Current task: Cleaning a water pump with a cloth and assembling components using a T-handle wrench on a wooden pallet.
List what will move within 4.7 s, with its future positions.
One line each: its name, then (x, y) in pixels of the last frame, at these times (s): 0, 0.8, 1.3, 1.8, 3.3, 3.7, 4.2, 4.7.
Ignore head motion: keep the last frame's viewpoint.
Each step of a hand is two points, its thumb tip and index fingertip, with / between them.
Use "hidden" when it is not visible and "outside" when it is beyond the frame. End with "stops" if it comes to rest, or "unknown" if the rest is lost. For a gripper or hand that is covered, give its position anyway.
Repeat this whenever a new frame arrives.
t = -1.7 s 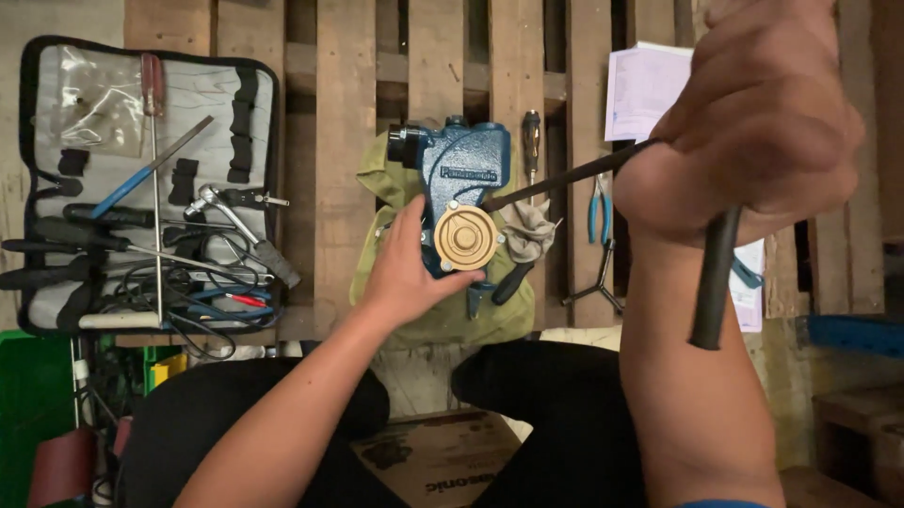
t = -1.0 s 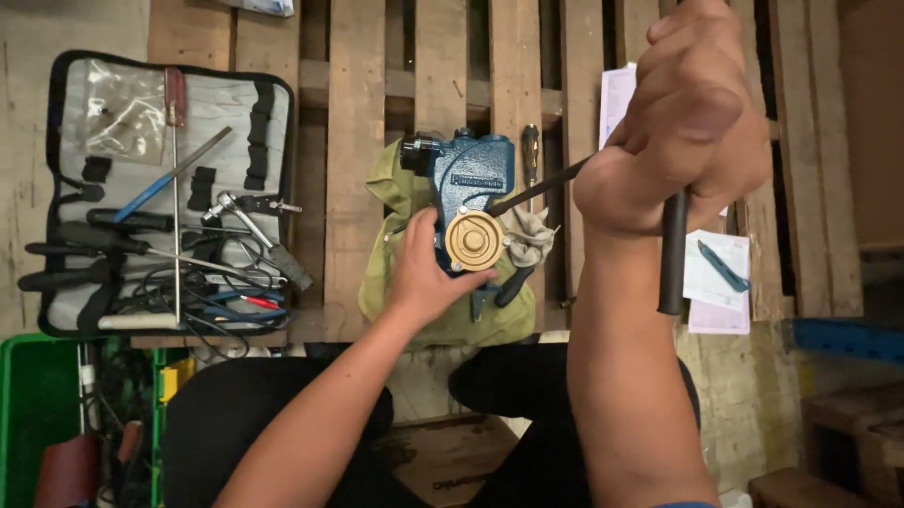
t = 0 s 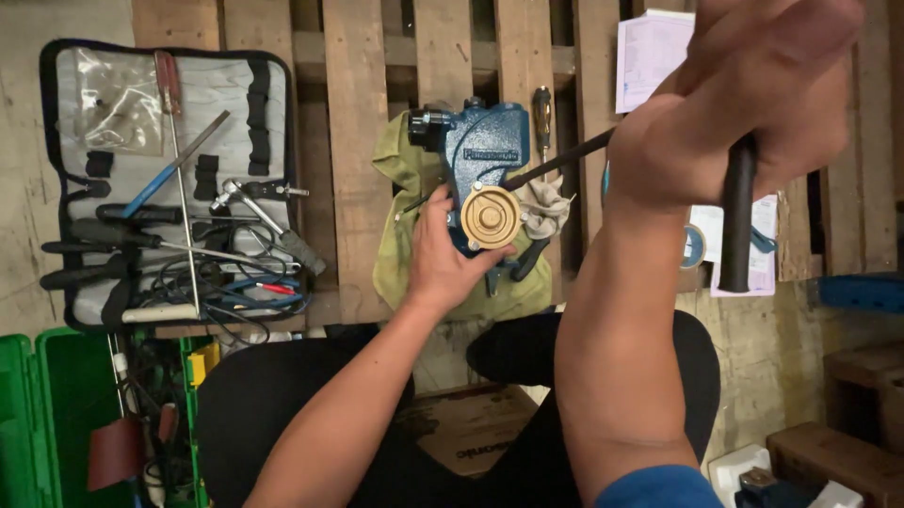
black T-handle wrench: (600, 141) (632, 157) (642, 125) hidden (587, 286) (578, 287) (607, 262) (784, 198)
right hand: (814, 48)/(688, 99) (748, 161)/(704, 168) (842, 90)/(756, 78) unknown

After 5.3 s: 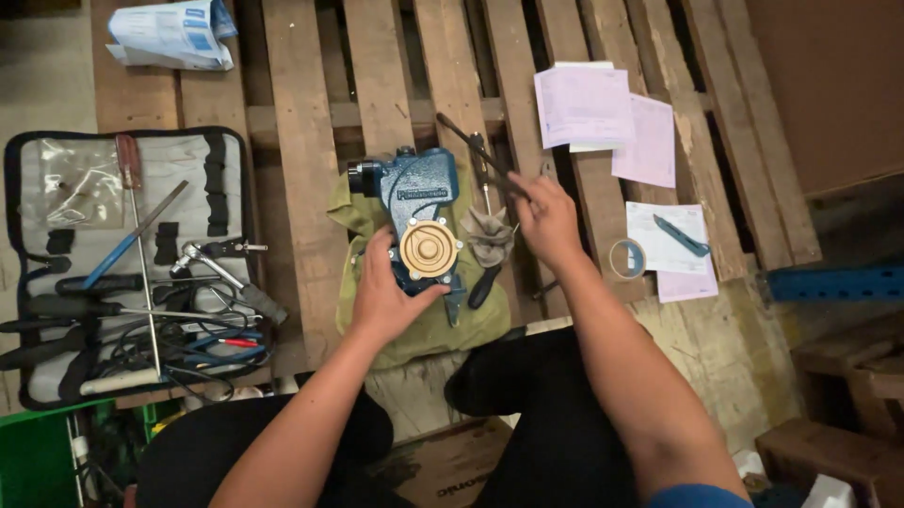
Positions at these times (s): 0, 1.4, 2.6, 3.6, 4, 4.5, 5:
blue water pump: (421, 217) (416, 223) (401, 231) (408, 255) (413, 253) (397, 247) (406, 269)
black T-handle wrench: (499, 169) (449, 176) stops
left hand: (446, 294)/(393, 240) (371, 160)/(370, 179) (358, 263)/(372, 241) (390, 282)/(384, 292) (418, 313)/(408, 292) (433, 298)/(416, 280) (431, 311)/(423, 290)
right hand: (517, 196)/(509, 180) (436, 151)/(435, 184) (437, 250)/(432, 253) (438, 243)/(442, 238) (409, 272)/(418, 223) (429, 244)/(445, 233) (450, 239)/(453, 237)

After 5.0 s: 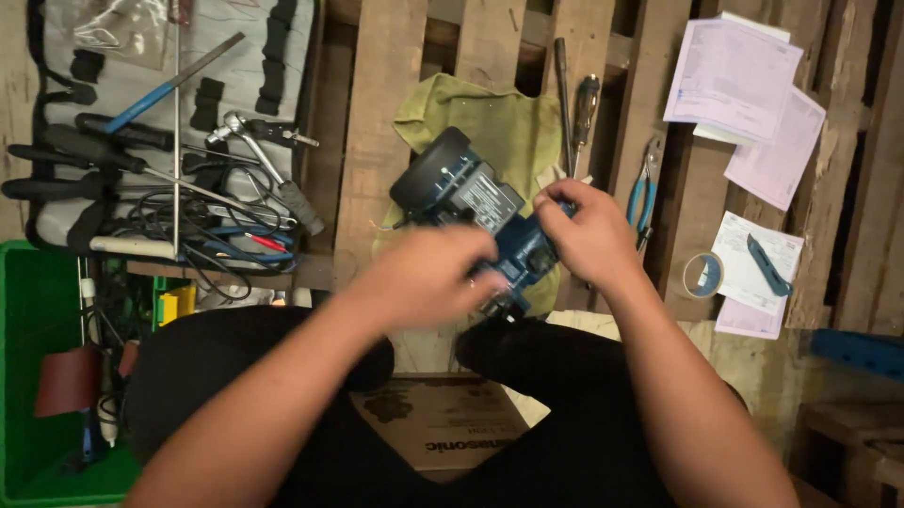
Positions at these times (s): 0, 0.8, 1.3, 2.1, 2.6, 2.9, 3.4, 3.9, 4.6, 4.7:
blue water pump: (477, 222) (505, 207) (504, 209) (503, 206) (547, 209) (547, 216) (527, 197) (510, 173) stops
left hand: (497, 284)/(492, 254) (496, 240)/(485, 159) (477, 233)/(495, 155) (427, 160)/(417, 135) (451, 135)/(462, 204) (453, 155)/(464, 237) (425, 140)/(439, 210) (409, 133)/(451, 174) (448, 162)/(431, 123) (447, 163)/(433, 124)
right hand: (539, 201)/(538, 198) (553, 159)/(545, 151) (563, 147)/(556, 148) (604, 166)/(557, 149) (670, 125)/(613, 150) (661, 117)/(604, 146) (647, 96)/(591, 138) (611, 83)/(570, 118) (604, 100)/(554, 123) (603, 99)/(552, 127)

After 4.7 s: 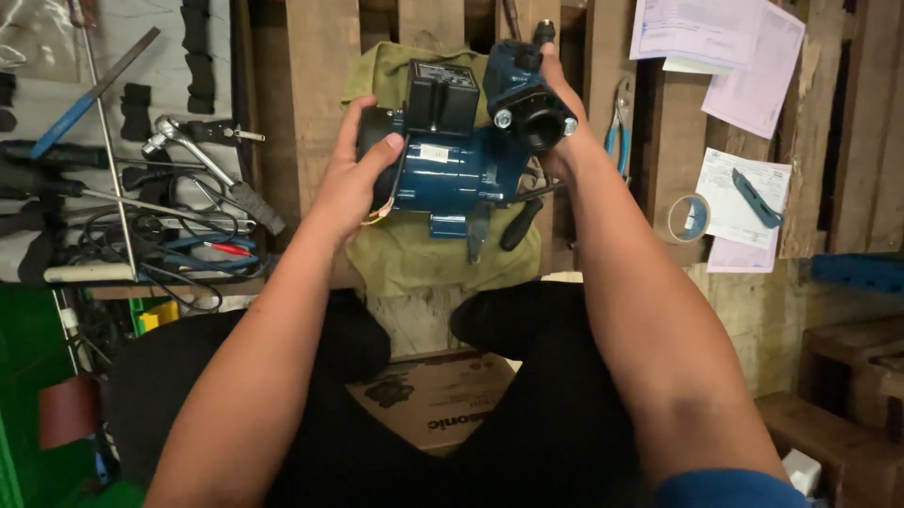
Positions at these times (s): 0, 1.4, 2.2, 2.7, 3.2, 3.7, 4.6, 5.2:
blue water pump: (463, 145) (452, 151) (448, 151) (450, 146) (445, 143) stops
black T-handle wrench: (513, 25) (513, 25) (529, 100) (527, 83) (558, 67) (616, 105) (593, 98) (593, 98)
beige rag: hidden (525, 174) (525, 174) (525, 174) (525, 174) (525, 174) (531, 168) (587, 138)
left hand: (395, 140)/(376, 100) (430, 121)/(405, 105) (435, 123)/(398, 104) (432, 126)/(398, 102) (424, 124)/(393, 95) (421, 125)/(391, 100) (420, 122)/(391, 94) (423, 118)/(390, 97)
right hand: (552, 46)/(506, 84) (538, 152)/(537, 157) (539, 159)/(544, 153) (532, 149)/(538, 146) (553, 127)/(562, 130) (600, 157)/(610, 159) (540, 160)/(552, 145) (589, 153)/(582, 150)

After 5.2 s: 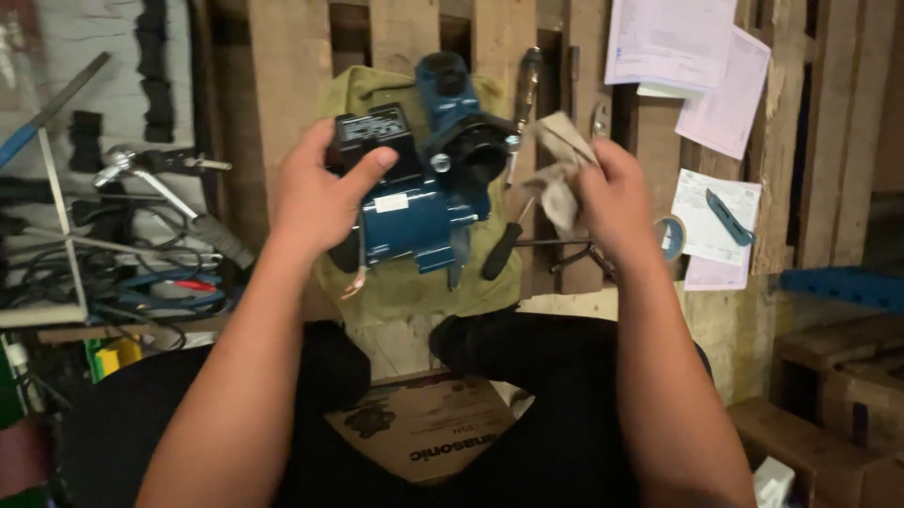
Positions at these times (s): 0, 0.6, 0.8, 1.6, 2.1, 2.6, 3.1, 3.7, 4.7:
blue water pump: (417, 172) (411, 163) (414, 163) (411, 161) (415, 167) (410, 159) (406, 163) (399, 153) (395, 149)
beige rag: (561, 172) (424, 214) (393, 212) (426, 191) (385, 229) (410, 179) (435, 212) (418, 202) (433, 196)
left hand: (391, 154)/(357, 131) (390, 144)/(364, 143) (391, 146)/(360, 158) (400, 150)/(360, 145) (396, 150)/(358, 146) (389, 148)/(352, 142) (383, 143)/(349, 140) (368, 137)/(339, 143) (363, 131)/(333, 137)
right hand: (563, 187)/(556, 183) (436, 222)/(425, 195) (400, 246)/(384, 230) (431, 219)/(420, 202) (408, 258)/(389, 243) (437, 232)/(416, 195) (438, 250)/(423, 213) (409, 250)/(388, 215) (425, 239)/(436, 188)

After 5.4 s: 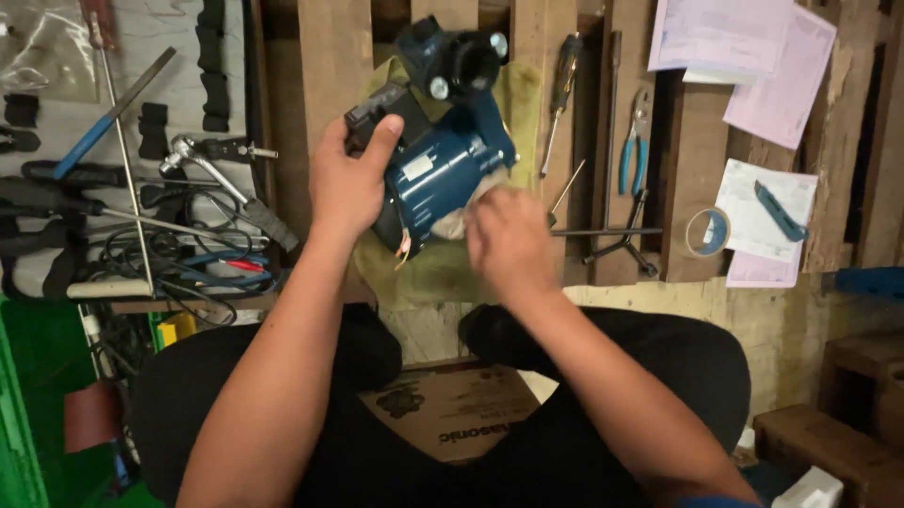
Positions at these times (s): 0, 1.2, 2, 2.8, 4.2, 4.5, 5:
blue water pump: (435, 138) (463, 157) (465, 162) (455, 157) (435, 169) (435, 170) (434, 189)
beige rag: (469, 209) (469, 170) (486, 208) (457, 177) (531, 160) (545, 161) (504, 148)
left hand: (401, 121)/(376, 129) (446, 153)/(406, 135) (456, 165)/(415, 133) (445, 161)/(404, 136) (449, 198)/(405, 139) (448, 198)/(403, 138) (470, 219)/(447, 152)
right hand: (466, 213)/(473, 211) (485, 213)/(468, 142) (485, 230)/(478, 161) (462, 229)/(468, 145) (523, 153)/(520, 159) (533, 145)/(528, 150) (513, 172)/(505, 155)

